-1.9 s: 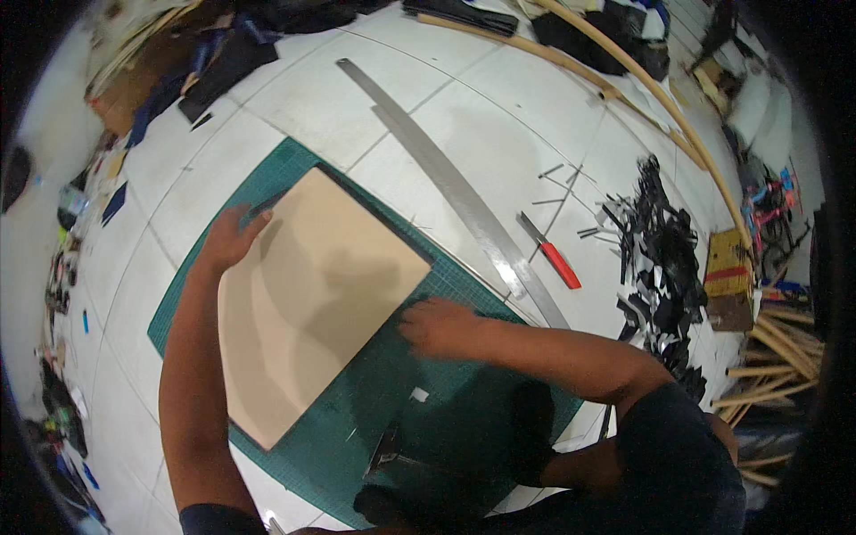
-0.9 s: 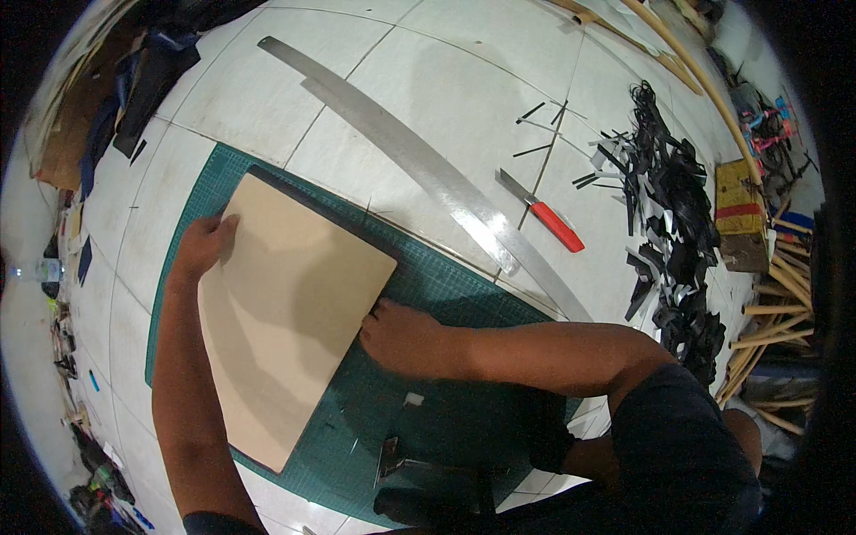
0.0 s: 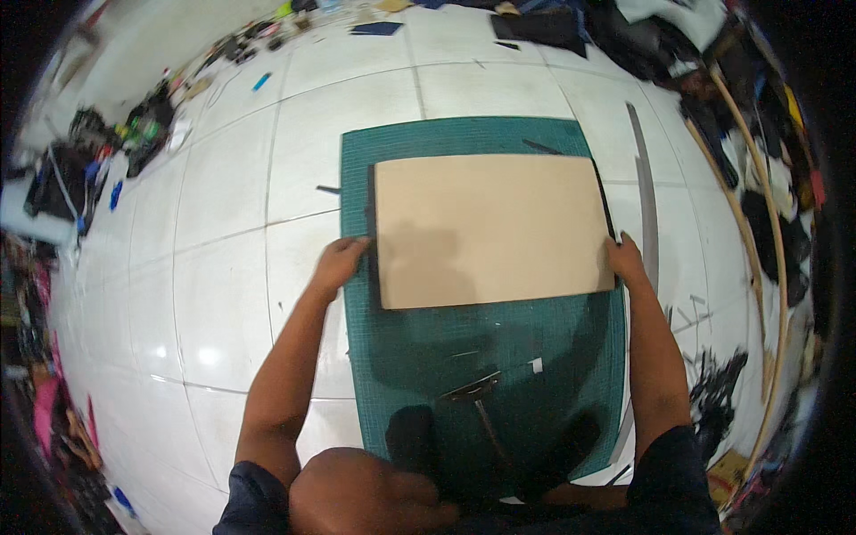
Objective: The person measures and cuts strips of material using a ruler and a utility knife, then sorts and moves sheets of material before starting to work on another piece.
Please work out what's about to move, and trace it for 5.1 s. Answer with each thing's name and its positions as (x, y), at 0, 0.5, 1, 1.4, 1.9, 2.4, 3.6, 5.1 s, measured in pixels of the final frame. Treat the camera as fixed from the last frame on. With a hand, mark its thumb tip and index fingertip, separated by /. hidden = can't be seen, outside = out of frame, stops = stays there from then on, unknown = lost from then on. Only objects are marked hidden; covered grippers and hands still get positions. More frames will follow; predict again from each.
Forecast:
tan board stacked on dark sheets: (492, 229) (492, 224) (497, 222) (498, 221) (509, 224) (510, 232) (497, 231) (498, 231)
left hand: (365, 239)/(366, 248) (394, 244)/(383, 251) (396, 240)/(383, 246) (395, 238)/(383, 240) (395, 238)/(386, 246) (377, 230)/(373, 238) (385, 230)/(368, 221) (456, 296)/(464, 279)
right hand: (607, 237)/(623, 234) (614, 238)/(620, 238) (620, 236)/(627, 236) (619, 229)/(625, 233) (618, 236)/(627, 237) (599, 216)/(610, 222) (505, 306)/(499, 289) (500, 372)/(509, 359)

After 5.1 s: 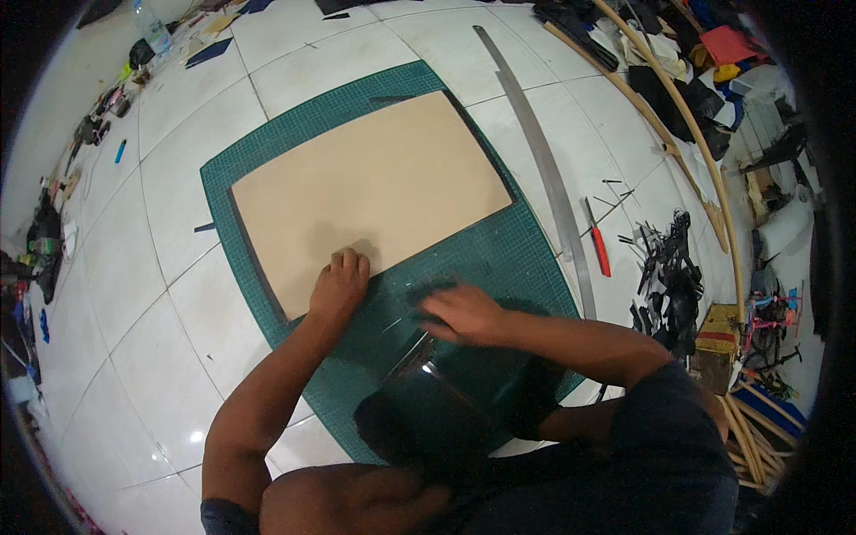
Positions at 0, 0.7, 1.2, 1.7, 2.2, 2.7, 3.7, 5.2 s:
metal clamp with long handle: (421, 361) (425, 350) (394, 322) (399, 322) (415, 281) (399, 256) (404, 275) (404, 256)
right hand: (429, 331)/(433, 315) (454, 382)/(446, 367) (418, 345)/(403, 338) (419, 327)/(393, 300) (435, 294)/(414, 262) (414, 270)/(402, 234) (424, 294)/(405, 248) (424, 278)/(396, 241)

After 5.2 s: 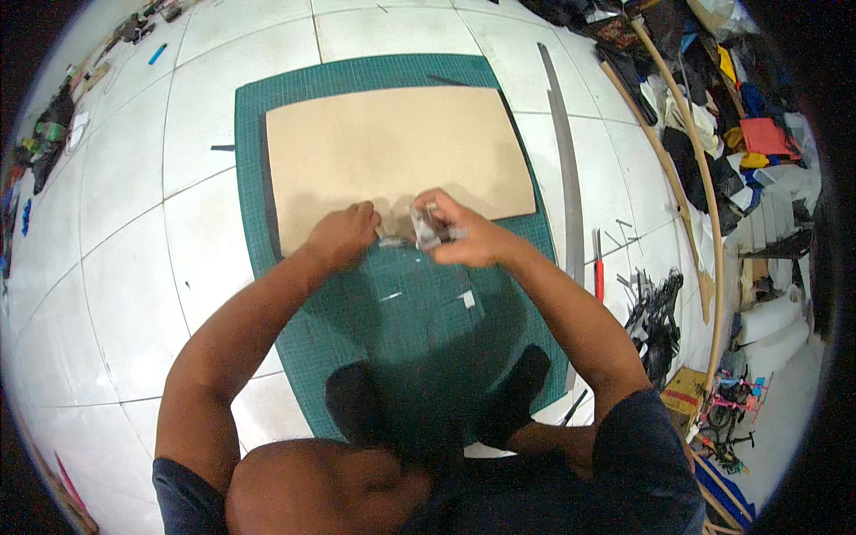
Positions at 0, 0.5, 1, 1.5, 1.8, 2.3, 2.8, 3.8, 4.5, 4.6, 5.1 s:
metal clamp with long handle: (423, 227) (423, 228) (410, 225) (401, 229) (407, 228) stops
large silver bulldog clip: hidden hidden (193, 374) (193, 374) (193, 374) (193, 374) (200, 366) (597, 107) (432, 75) (416, 69) (376, 65)
left hand: (367, 237)/(368, 224) (358, 242)/(365, 218) (359, 243)/(368, 219) (358, 248)/(364, 230) (366, 246)/(371, 229) (215, 339)/(194, 334) (206, 370)/(189, 363) (360, 114)/(354, 76) (332, 146)/(328, 115) (338, 142)/(332, 114) (348, 123)/(335, 121)
right hand: (436, 256)/(417, 212) (427, 255)/(426, 210) (427, 243)/(416, 214) (415, 235)/(411, 215) (420, 230)/(416, 211) (520, 209)/(507, 178) (530, 197)/(538, 182) (610, 70)/(603, 93) (442, 37)/(436, 67) (426, 30)/(419, 61) (399, 24)/(384, 54)

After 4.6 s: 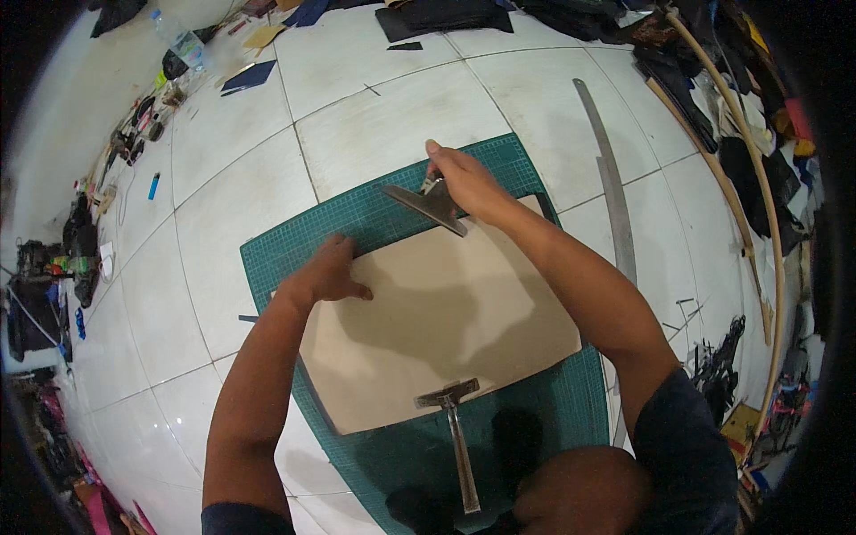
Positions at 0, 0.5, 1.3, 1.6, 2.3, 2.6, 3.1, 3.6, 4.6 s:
large silver bulldog clip: (432, 203) (386, 188) (415, 242) (408, 245) (414, 234) stops
long wide steel ruler: (622, 238) (622, 238) (622, 238) (622, 238) (622, 238) (607, 263) (607, 257) (500, 283) (497, 283)
left hand: (365, 296)/(353, 254) (370, 276)/(358, 264) (376, 273)/(364, 260) (371, 273)/(360, 260) (367, 262)/(354, 244) (350, 264)/(336, 237) (471, 317)/(472, 247) (506, 305)/(499, 231) (528, 295)/(507, 206)
right hand: (431, 144)/(434, 181) (397, 124)/(393, 162) (373, 203)/(407, 217) (384, 204)/(401, 194) (602, 438)/(614, 426) (613, 404)/(630, 398) (617, 412)/(631, 395) (564, 441)/(576, 420) (554, 425)/(570, 403)

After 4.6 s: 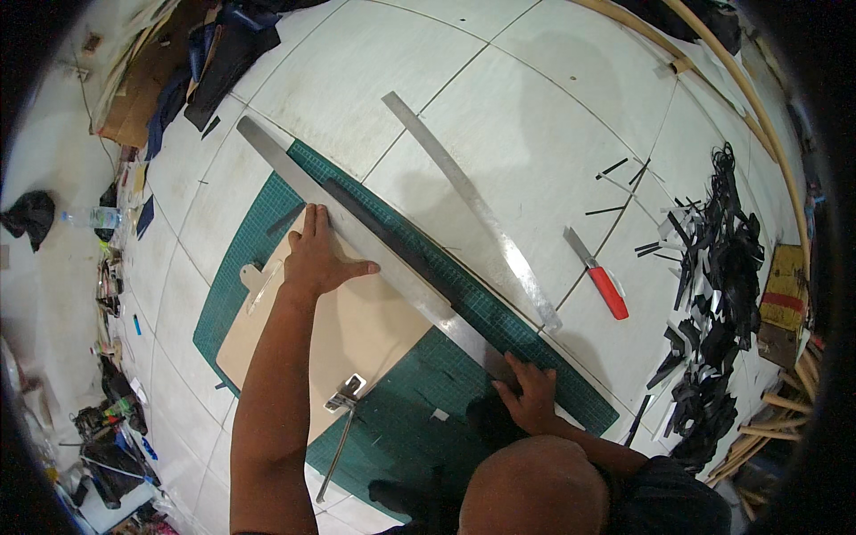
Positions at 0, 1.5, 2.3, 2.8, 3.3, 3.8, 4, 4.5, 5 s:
long wide steel ruler: (388, 265) (393, 283) (392, 282) (393, 282) (393, 282) (393, 283) (393, 284) (396, 282) (406, 271)
right hand: (499, 387)/(510, 356) (498, 384)/(508, 352) (495, 384)/(507, 352) (497, 385)/(509, 352) (495, 386)/(508, 353) (495, 385)/(507, 352) (497, 384)/(507, 352) (513, 370)/(528, 339) (589, 286)/(594, 272)

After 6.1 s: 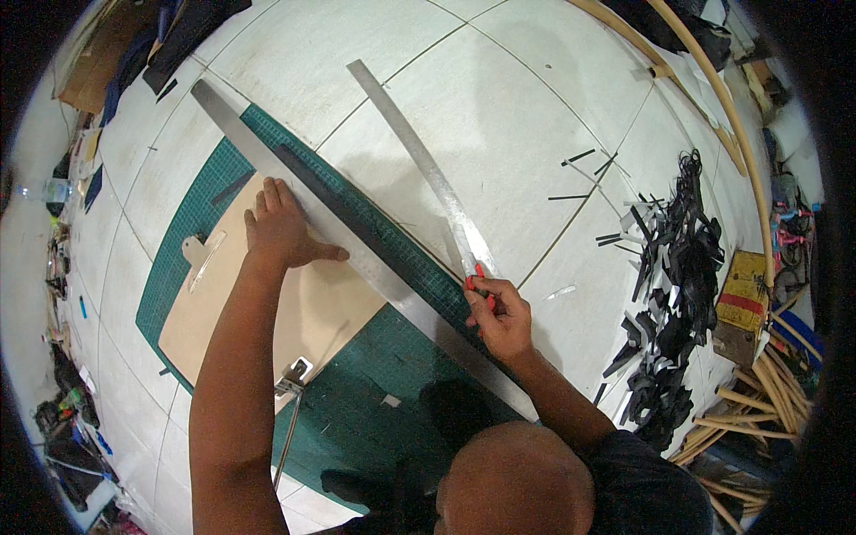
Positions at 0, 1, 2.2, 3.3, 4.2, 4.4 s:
red-handled utility knife: (479, 278) (407, 231) (349, 223) (288, 165) (354, 200) (290, 159)
right hand: (473, 297)/(475, 279) (403, 251)/(411, 226) (362, 253)/(376, 241) (292, 180)/(310, 175) (368, 234)/(379, 220) (298, 185)/(315, 175)

